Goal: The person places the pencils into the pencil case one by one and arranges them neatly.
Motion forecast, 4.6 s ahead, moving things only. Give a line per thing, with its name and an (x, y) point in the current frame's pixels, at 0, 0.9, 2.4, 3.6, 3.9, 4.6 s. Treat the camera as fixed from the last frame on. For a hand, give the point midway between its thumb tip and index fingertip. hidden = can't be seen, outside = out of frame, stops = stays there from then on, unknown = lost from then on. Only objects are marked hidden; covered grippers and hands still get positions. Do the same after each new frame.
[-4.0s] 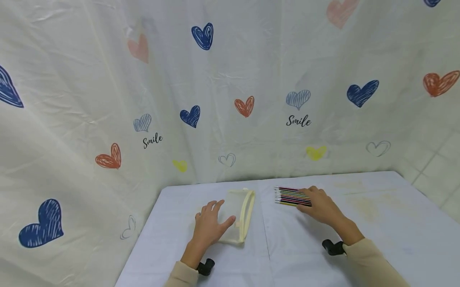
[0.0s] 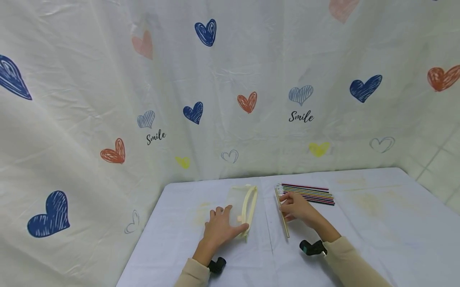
yellow striped pencil: (282, 213) (261, 216) (247, 214) hidden hidden hidden
right hand: (287, 206) (266, 209) (252, 206) (298, 196) (308, 196) (311, 202)

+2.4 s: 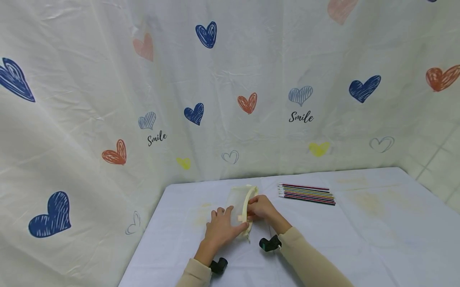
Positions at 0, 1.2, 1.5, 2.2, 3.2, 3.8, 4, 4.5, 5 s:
right hand: (253, 206) (299, 196) (309, 197) (312, 202) (310, 207) (305, 201) (305, 200) (304, 197) (302, 195)

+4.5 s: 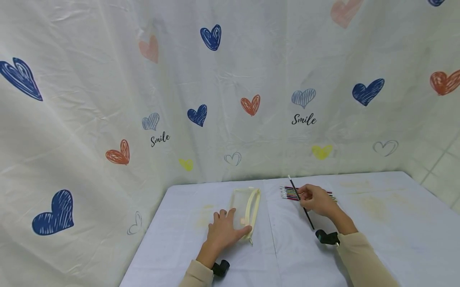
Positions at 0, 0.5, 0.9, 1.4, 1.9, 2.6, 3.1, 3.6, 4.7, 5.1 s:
dark blue striped pencil: (301, 203) (301, 202) (299, 201) (295, 201) (289, 203) (276, 212) (267, 221) (260, 219) (251, 218) hidden
right hand: (306, 199) (305, 198) (304, 196) (300, 196) (295, 197) (281, 205) (272, 213) (265, 211) (257, 208) (260, 208)

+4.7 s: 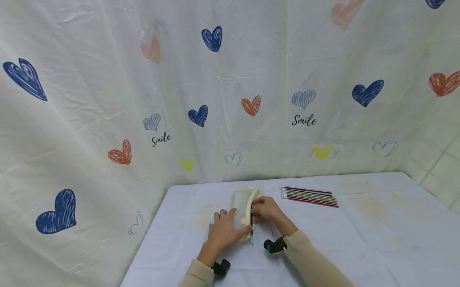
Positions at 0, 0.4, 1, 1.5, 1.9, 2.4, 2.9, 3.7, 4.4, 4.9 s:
right hand: (258, 208) (260, 208) (292, 200) (309, 195) (314, 199) (314, 203) (312, 206) (309, 204) (307, 199) (305, 197)

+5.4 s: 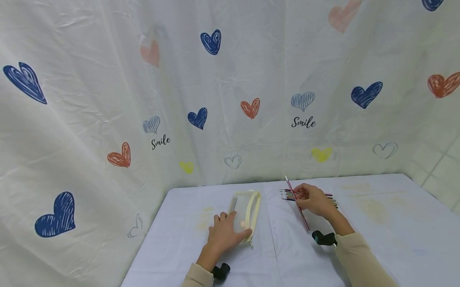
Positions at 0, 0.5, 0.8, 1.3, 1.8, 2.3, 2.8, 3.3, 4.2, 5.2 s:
red striped pencil: (297, 204) (289, 206) (284, 208) (276, 214) (270, 219) (264, 221) (259, 221) (257, 219) hidden hidden
right hand: (301, 198) (294, 197) (289, 200) (281, 206) (275, 211) (270, 213) (265, 212) (264, 211) (260, 209) (291, 199)

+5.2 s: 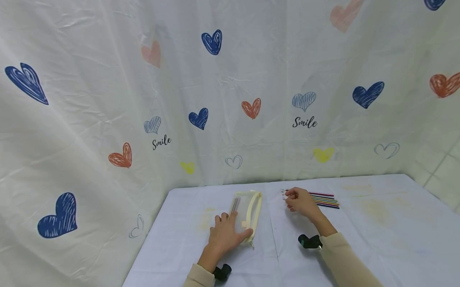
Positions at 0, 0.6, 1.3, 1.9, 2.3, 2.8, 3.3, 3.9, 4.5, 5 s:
dark blue striped pencil: (311, 204) (311, 204) (311, 203) (310, 204) (310, 209) (309, 209) (307, 207) (304, 204) (301, 204) (297, 203)
right hand: (293, 199) (311, 197) (315, 202) (315, 204) (313, 208) (311, 208) (310, 205) (307, 200) (305, 199) (303, 197)

